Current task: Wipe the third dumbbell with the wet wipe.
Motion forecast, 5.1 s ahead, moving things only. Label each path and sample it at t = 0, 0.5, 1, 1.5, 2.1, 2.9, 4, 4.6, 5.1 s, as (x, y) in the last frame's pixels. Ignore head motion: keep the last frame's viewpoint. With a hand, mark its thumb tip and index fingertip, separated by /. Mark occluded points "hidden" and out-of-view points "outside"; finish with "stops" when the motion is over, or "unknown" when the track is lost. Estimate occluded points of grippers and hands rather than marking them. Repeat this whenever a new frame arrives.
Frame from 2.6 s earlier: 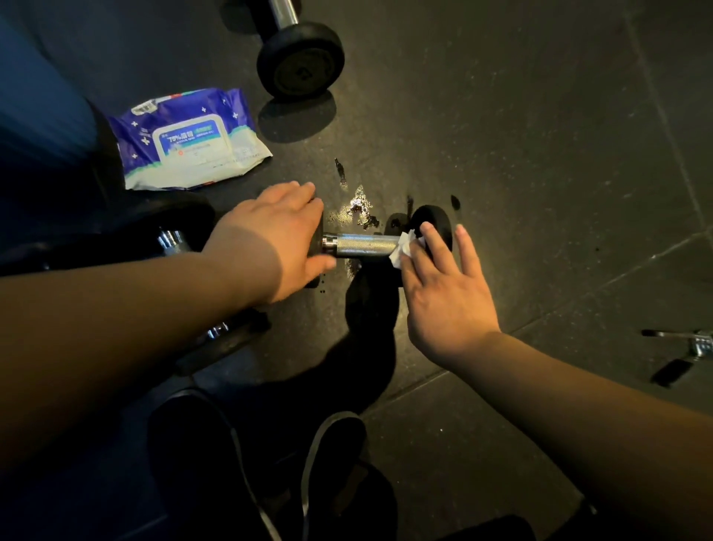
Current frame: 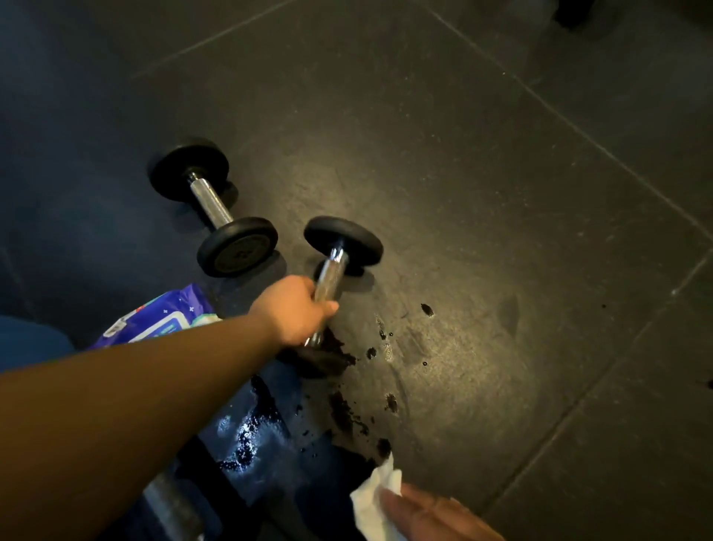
black dumbbell with chrome handle: (328, 292) (321, 248) (315, 204) stops
black dumbbell with chrome handle: (173, 508) (173, 508) (173, 508) (165, 508) (198, 475) (323, 409) (300, 424) (305, 448) (309, 483)
white wet wipe: hidden hidden hidden (306, 524) (347, 512) (414, 483) (326, 380) (334, 397) (343, 422)

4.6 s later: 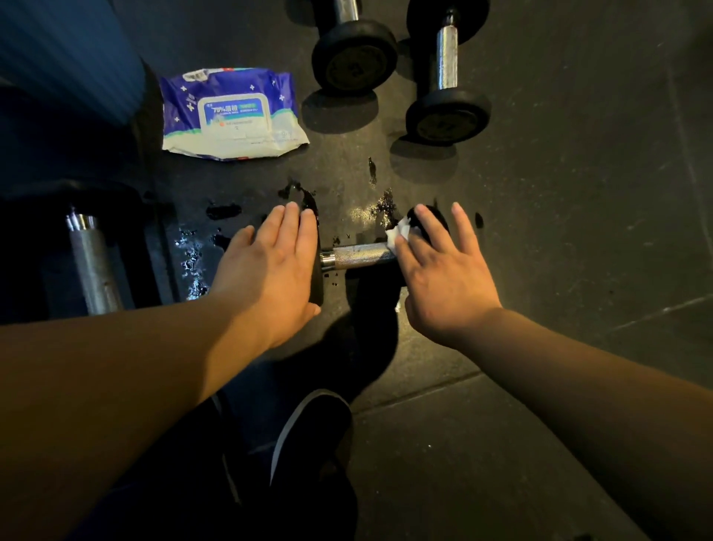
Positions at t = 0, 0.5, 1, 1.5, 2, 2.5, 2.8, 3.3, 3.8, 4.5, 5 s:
black dumbbell with chrome handle: (365, 255) (368, 280) (368, 298) (371, 307) (373, 313) (371, 279) (372, 256) (367, 231) (366, 213) stops
white wet wipe: (399, 233) (400, 254) (403, 278) (404, 280) (400, 282) (402, 259) (396, 229) (401, 220) (398, 200) (393, 187) (391, 190)
left hand: (327, 303)/(310, 203) (326, 312)/(315, 235) (323, 335)/(312, 240) (327, 333)/(317, 254) (327, 353)/(322, 295) (323, 288)/(312, 231) (332, 271)/(307, 217) (323, 275)/(297, 194) (314, 230)/(307, 177) (317, 243)/(312, 152) (319, 236)/(312, 157)
right hand: (404, 284)/(401, 227) (404, 299)/(403, 245) (416, 327)/(409, 273) (408, 337)/(406, 272) (405, 332)/(400, 272) (412, 311)/(408, 256) (395, 275)/(402, 223) (402, 269)/(405, 218) (392, 247)/(403, 199) (389, 232)/(398, 182) (391, 229)/(392, 182)

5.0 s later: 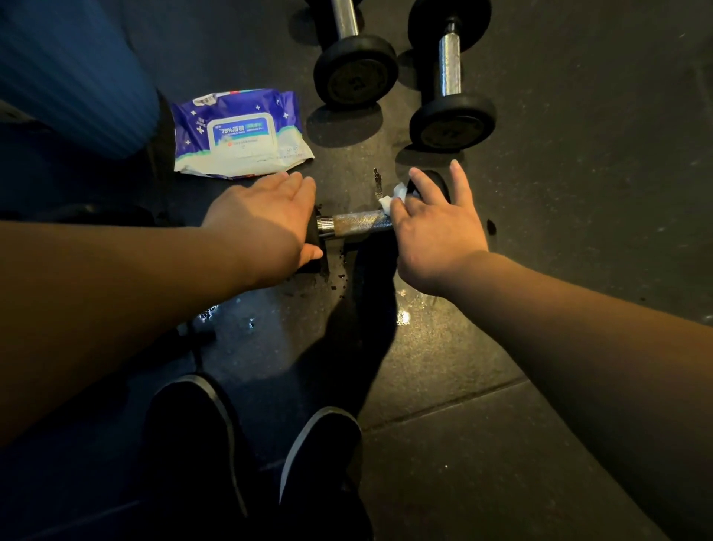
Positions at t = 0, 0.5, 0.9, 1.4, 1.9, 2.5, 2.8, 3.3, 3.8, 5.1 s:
black dumbbell with chrome handle: (363, 223) (366, 242) (371, 284) (373, 308) (374, 303) (373, 287) (375, 263) (370, 235) (370, 228) (362, 185)
white wet wipe: (393, 201) (394, 218) (400, 262) (399, 286) (388, 279) (374, 272) (375, 253) (366, 228) (347, 224) (394, 172)
left hand: (320, 250)/(313, 172) (312, 282)/(314, 219) (328, 330)/(314, 230) (333, 356)/(322, 291) (333, 347)/(319, 290) (326, 323)/(322, 253) (317, 260)/(316, 210) (324, 275)/(321, 185) (321, 276)/(316, 176) (315, 205)/(294, 171)
right hand: (394, 241)/(395, 192) (401, 251)/(396, 212) (415, 299)/(396, 254) (414, 326)/(395, 278) (399, 323)/(389, 274) (386, 299)/(387, 303) (381, 293)/(375, 274) (366, 279)/(360, 236) (348, 285)/(349, 245) (364, 242)/(386, 186)

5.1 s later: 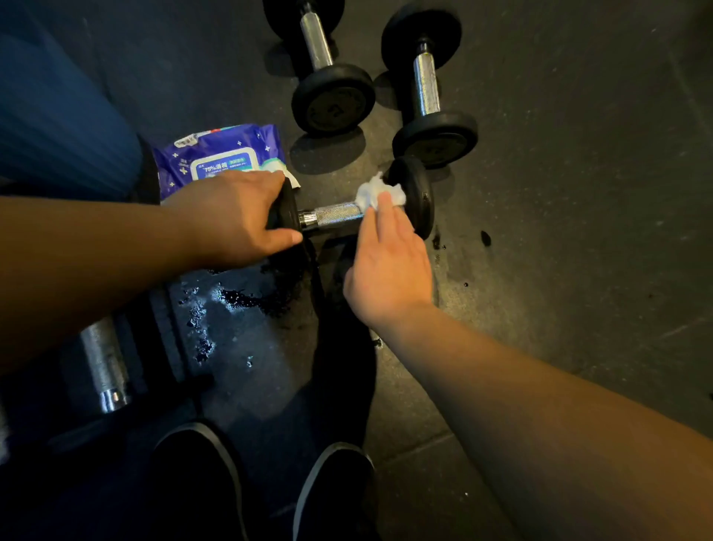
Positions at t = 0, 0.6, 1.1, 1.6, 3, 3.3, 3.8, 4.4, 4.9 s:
black dumbbell with chrome handle: (348, 212) (349, 220) (352, 224) (355, 240) (359, 260) (363, 267) (371, 288) (363, 266) (357, 237)
white wet wipe: (380, 195) (369, 208) (353, 221) (393, 227) (379, 242) (336, 263) (332, 276) (390, 245) (332, 247)
left hand: (302, 238)/(277, 205) (302, 261)/(288, 201) (303, 267)/(290, 210) (308, 277)/(295, 229) (301, 287)/(296, 248) (308, 302)/(294, 220) (320, 350)/(303, 266) (306, 290)/(297, 226) (287, 216)/(288, 198)
right hand: (356, 268)/(373, 209) (349, 278)/(359, 211) (340, 298)/(345, 229) (372, 296)/(388, 234) (363, 316)/(373, 251) (337, 344)/(333, 273) (353, 344)/(338, 284) (368, 311)/(384, 245) (319, 327)/(319, 257)

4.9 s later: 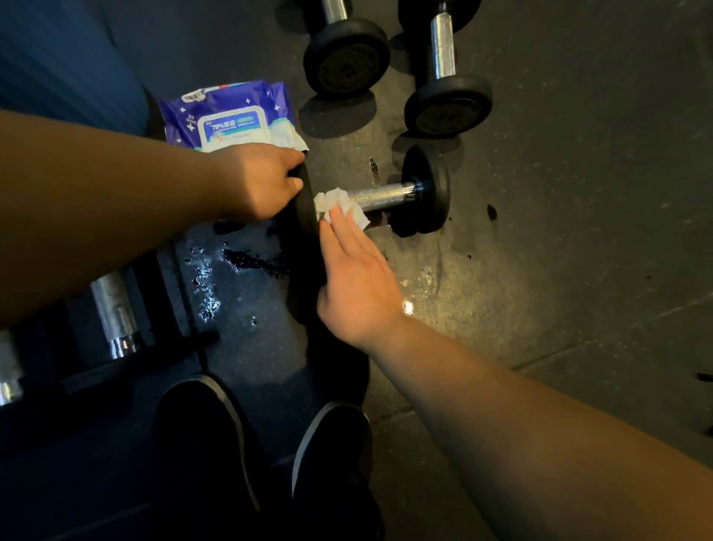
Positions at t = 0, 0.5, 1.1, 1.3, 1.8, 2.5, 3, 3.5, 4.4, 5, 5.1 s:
black dumbbell with chrome handle: (365, 201) (366, 199) (367, 200) (368, 203) (365, 195) (365, 181) stops
white wet wipe: (340, 209) (331, 207) (331, 213) (339, 203) (360, 190) (355, 177) (378, 160) (362, 168) (377, 186) (377, 196) (368, 201)
left hand: (296, 175)/(297, 158) (317, 204)/(301, 168) (311, 224)/(300, 171) (309, 231)/(298, 182) (325, 235)/(299, 180) (325, 237)/(307, 142) (319, 238)/(298, 159) (319, 236)/(300, 159) (317, 239)/(297, 163) stops
right hand: (325, 287)/(326, 219) (307, 261)/(298, 225) (318, 262)/(304, 224) (306, 248)/(293, 222) (352, 256)/(368, 192) (349, 247)/(342, 171) (381, 199)/(395, 162) (364, 227)/(368, 181) (335, 243)/(350, 217) (380, 204)/(393, 192) (368, 205)/(380, 188)

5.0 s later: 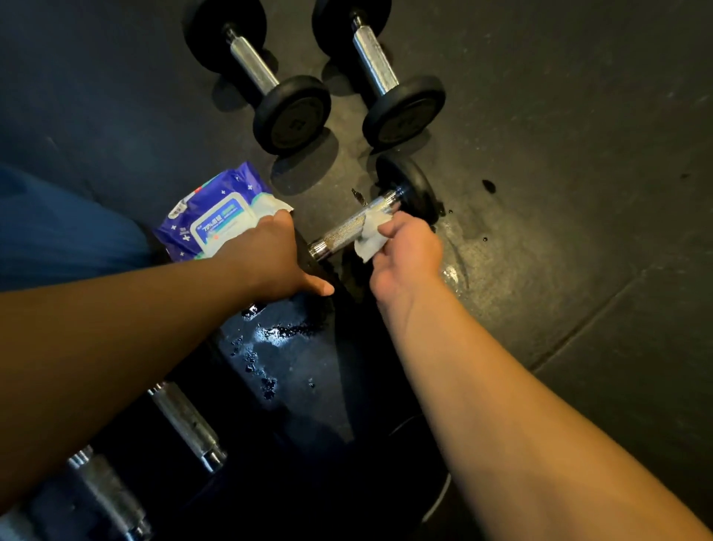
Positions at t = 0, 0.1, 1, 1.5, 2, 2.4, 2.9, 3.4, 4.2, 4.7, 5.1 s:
black dumbbell with chrome handle: (353, 226) (354, 226) (362, 243) (366, 241) (385, 270) (396, 290) (400, 301) (400, 295) (379, 262) (358, 236) (355, 219)
white wet wipe: (372, 233) (365, 240) (376, 212) (352, 235) (365, 273) (377, 292) (401, 289) (387, 292) (363, 267) (366, 226) (374, 214)
left hand: (337, 295)/(292, 232) (336, 296)/(291, 234) (345, 309)/(300, 230) (343, 307)/(296, 226) (350, 331)/(332, 279) (362, 349)/(321, 278) (376, 365)/(337, 301) (375, 364)/(335, 296) (322, 290)/(308, 254) (346, 297)/(292, 216) (351, 257)/(315, 221)
right hand: (377, 238)/(385, 224) (367, 243)/(371, 224) (384, 235)/(382, 217) (372, 251)/(363, 248) (365, 292)/(351, 266) (388, 294)/(383, 288) (403, 288)/(403, 280) (394, 312)/(385, 291) (370, 274)/(364, 264) (371, 240)/(367, 225) (381, 225)/(376, 211)

